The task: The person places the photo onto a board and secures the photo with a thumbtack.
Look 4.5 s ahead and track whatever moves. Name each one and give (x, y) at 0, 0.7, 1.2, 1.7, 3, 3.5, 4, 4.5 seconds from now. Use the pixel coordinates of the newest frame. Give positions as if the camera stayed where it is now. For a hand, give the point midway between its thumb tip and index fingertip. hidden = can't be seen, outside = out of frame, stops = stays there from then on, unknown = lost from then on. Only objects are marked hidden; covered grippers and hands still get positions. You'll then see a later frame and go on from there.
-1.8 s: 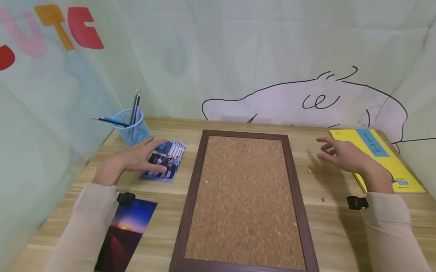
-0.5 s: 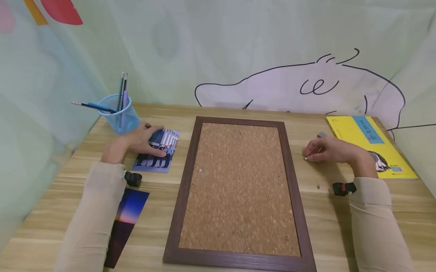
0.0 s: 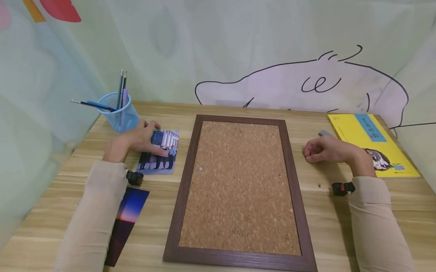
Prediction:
small metal thumbtack: (306, 159) (303, 159) (303, 159) (303, 160) (299, 156) (297, 155) (296, 153) (294, 153)
left hand: (158, 140) (156, 144) (156, 141) (154, 138) (155, 136) (155, 135) (151, 128) (146, 122)
right hand: (297, 158) (297, 159) (293, 161) (293, 160) (292, 154) (291, 154) (287, 151) (284, 153)

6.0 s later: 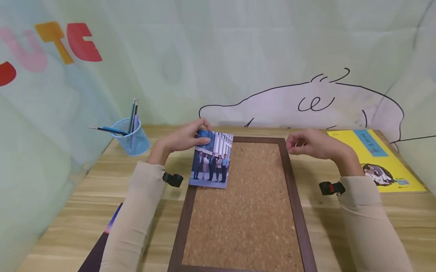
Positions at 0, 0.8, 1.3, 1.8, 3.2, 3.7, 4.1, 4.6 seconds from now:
group photo of people: (212, 159) (229, 159) (237, 159) (240, 163) (241, 168) stops
small metal thumbtack: (288, 151) (260, 139) (252, 137) (241, 139) (238, 148) stops
left hand: (203, 136) (221, 136) (225, 138) (228, 145) (224, 149) stops
right hand: (279, 151) (253, 139) (244, 137) (233, 139) (231, 148) stops

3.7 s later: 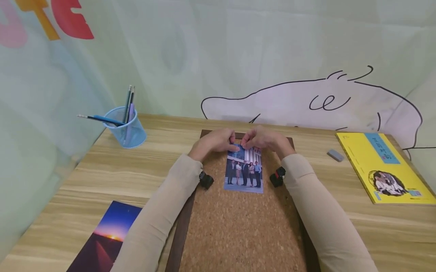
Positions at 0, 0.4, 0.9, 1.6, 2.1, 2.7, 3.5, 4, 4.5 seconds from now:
left hand: (227, 146) (227, 145) (226, 145) (226, 146) (226, 146) (224, 149) (218, 161) (210, 167) (195, 174)
right hand: (235, 146) (235, 147) (237, 145) (238, 145) (236, 145) (235, 148) (251, 154) (249, 162) (248, 167)

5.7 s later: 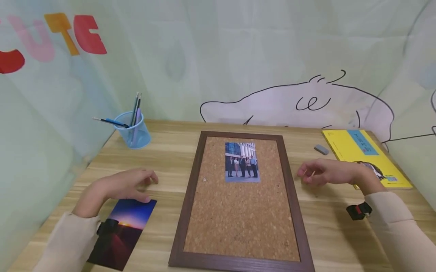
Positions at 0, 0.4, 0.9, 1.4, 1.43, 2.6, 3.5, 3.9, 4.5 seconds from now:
sunset photo: (125, 229) (125, 229) (125, 227) (131, 225) (132, 224) (148, 218) (150, 216) (152, 217) (157, 220)
small metal thumbtack: hidden (316, 194) (316, 194) (312, 194) (312, 194) (310, 181) (309, 182) (307, 182) (304, 179)
left hand: (149, 192) (137, 196) (131, 201) (130, 199) (130, 199) (140, 194) stops
right hand: (293, 179) (302, 187) (306, 194) (304, 195) (303, 195) (302, 181) (300, 184) (298, 182) (295, 180)

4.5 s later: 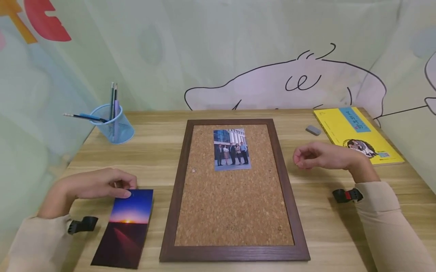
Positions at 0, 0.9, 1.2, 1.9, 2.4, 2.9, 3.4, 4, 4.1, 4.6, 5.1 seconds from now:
sunset photo: (125, 226) (164, 206) (182, 204) (215, 202) (225, 207) (235, 207) stops
small metal thumbtack: (296, 164) (274, 161) (267, 158) (251, 153) (245, 158) (240, 167) (234, 176) (235, 180) (235, 180) (233, 181) (231, 181)
left hand: (125, 194) (160, 174) (173, 174) (205, 172) (216, 177) (224, 177) (225, 177) (218, 181) (217, 181) (210, 186) (210, 187)
right hand: (287, 165) (266, 162) (259, 160) (243, 154) (239, 159) (233, 168) (228, 177) (228, 181) stops

